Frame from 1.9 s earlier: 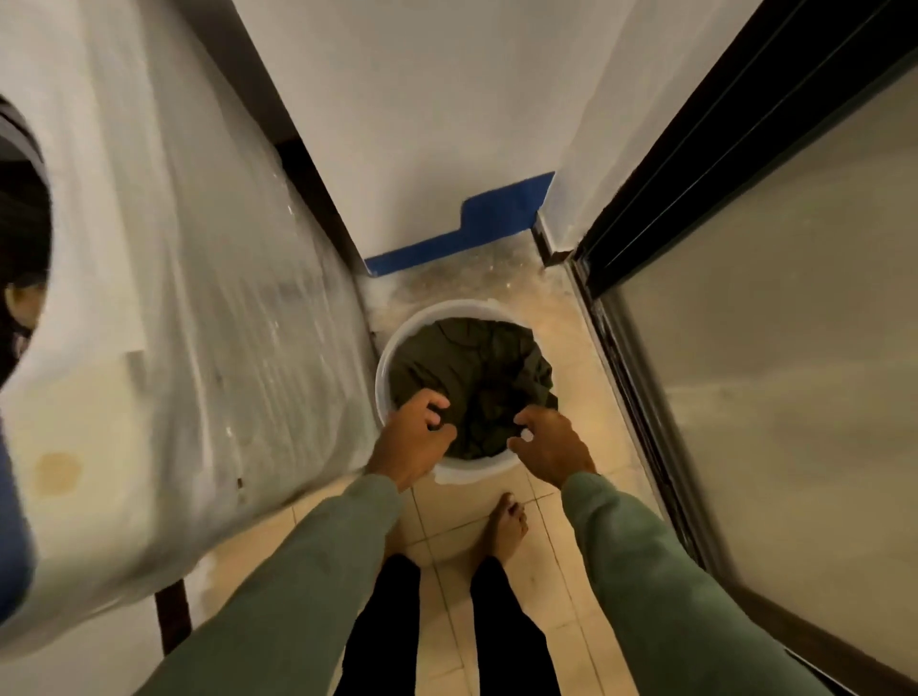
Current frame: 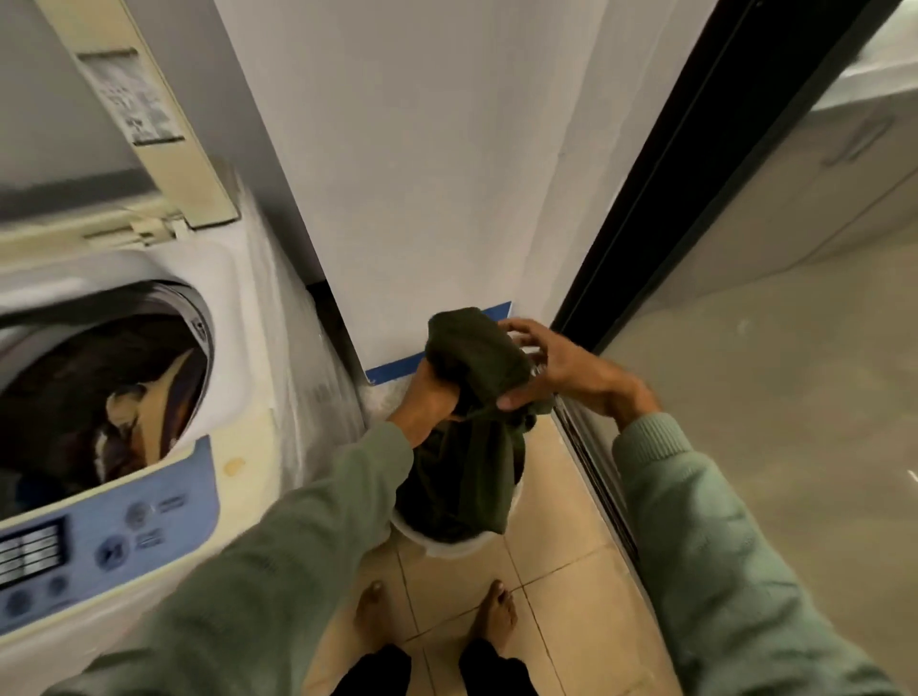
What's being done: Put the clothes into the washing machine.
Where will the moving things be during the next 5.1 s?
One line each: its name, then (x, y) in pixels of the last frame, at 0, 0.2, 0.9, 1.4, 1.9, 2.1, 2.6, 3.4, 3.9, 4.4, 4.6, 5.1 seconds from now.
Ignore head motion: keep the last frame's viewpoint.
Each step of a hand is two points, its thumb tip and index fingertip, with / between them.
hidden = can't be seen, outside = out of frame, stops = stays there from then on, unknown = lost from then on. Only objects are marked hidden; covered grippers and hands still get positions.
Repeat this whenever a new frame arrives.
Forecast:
large olive green cloth: (468, 423) (466, 400) (413, 403) (382, 374) (474, 383) (512, 315) (471, 324) (429, 323) (443, 248) (444, 196) (422, 167) (461, 114)
right hand: (502, 402)/(492, 333) (491, 458)/(521, 349) (486, 252)/(467, 262) (463, 30)/(445, 58) (504, 414)/(518, 258) (473, 413)/(532, 307) (551, 232)/(550, 248) outside (427, 122)/outside (524, 294)/(565, 268) (591, 221)/(602, 178) outside

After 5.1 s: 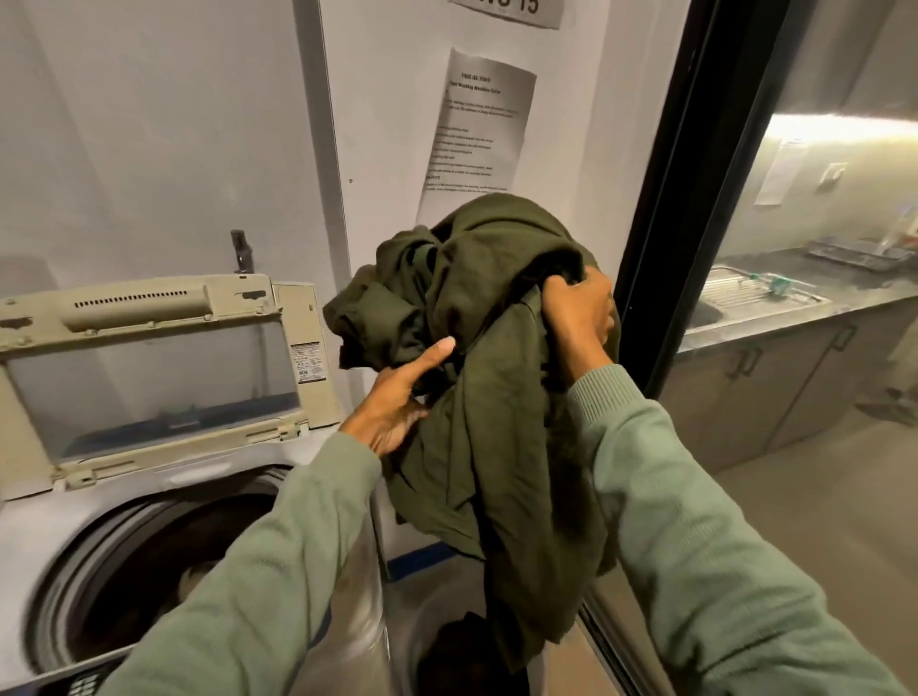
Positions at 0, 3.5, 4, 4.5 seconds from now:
large olive green cloth: (495, 380) hidden (205, 514) (234, 575)

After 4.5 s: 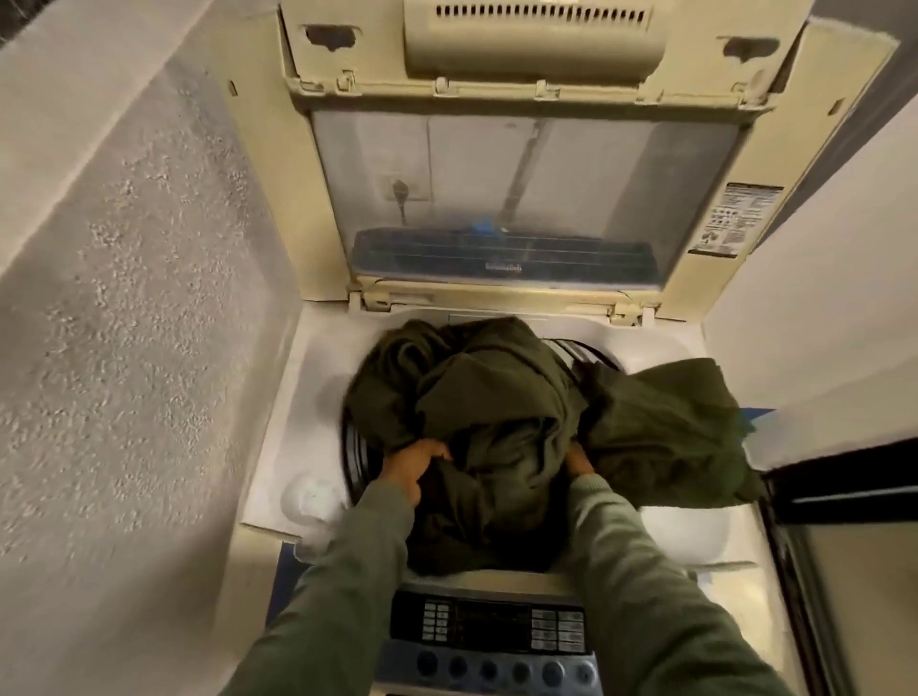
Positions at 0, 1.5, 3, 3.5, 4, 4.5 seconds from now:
large olive green cloth: (488, 423) (500, 441) (467, 422) stops
left hand: (456, 458)/(450, 460) (447, 430)/(444, 420) (728, 523)/(729, 508) outside (860, 646)/(856, 628) (800, 635)/(794, 621)
right hand: (557, 443)/(554, 449) (549, 419)/(544, 406) (785, 546)/(781, 514) outside (910, 684)/(895, 648) (826, 667)/(813, 642)

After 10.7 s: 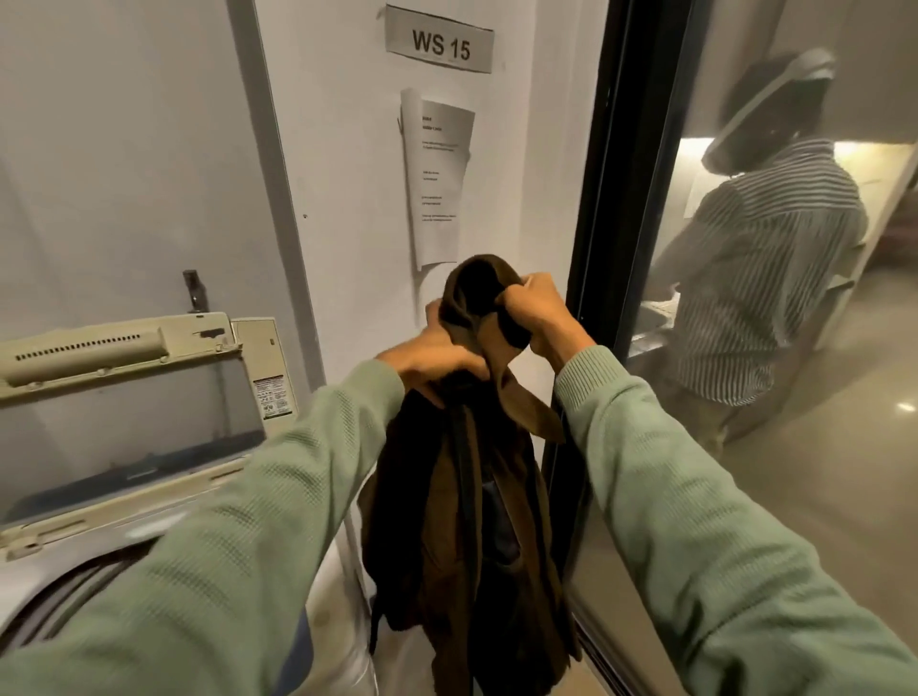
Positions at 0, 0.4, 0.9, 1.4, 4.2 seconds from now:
brown jacket with dark lining: (470, 481) (492, 462) (474, 437) (456, 399) (91, 585)
left hand: (493, 371)/(467, 323) (446, 335)/(433, 306) (459, 286)/(448, 270) (331, 289)/(218, 233) outside/(47, 552)
right hand: (504, 304)/(498, 303) (470, 317)/(470, 290) (451, 414)/(542, 362) (509, 352)/(514, 330) (200, 534)/(190, 540)

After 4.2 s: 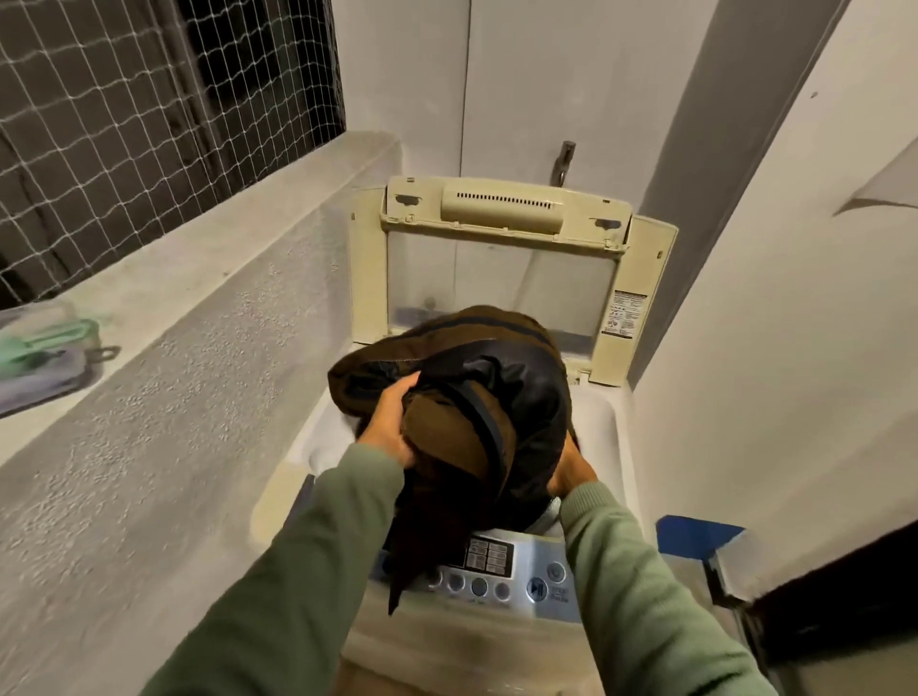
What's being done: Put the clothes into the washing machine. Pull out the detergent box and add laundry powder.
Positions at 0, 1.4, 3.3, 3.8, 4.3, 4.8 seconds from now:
brown jacket with dark lining: (466, 423) (459, 452) (453, 458) (463, 466) stops
left hand: (427, 373)/(449, 380) (433, 494)/(436, 433) (418, 502)/(425, 451) (435, 451)/(436, 424) (455, 374)/(449, 387) (454, 359)/(455, 381)
right hand: (538, 423)/(522, 419) (463, 460)/(478, 416) (456, 473)/(463, 476) (476, 450)/(489, 446) (486, 375)/(497, 391) (496, 362)/(494, 388)

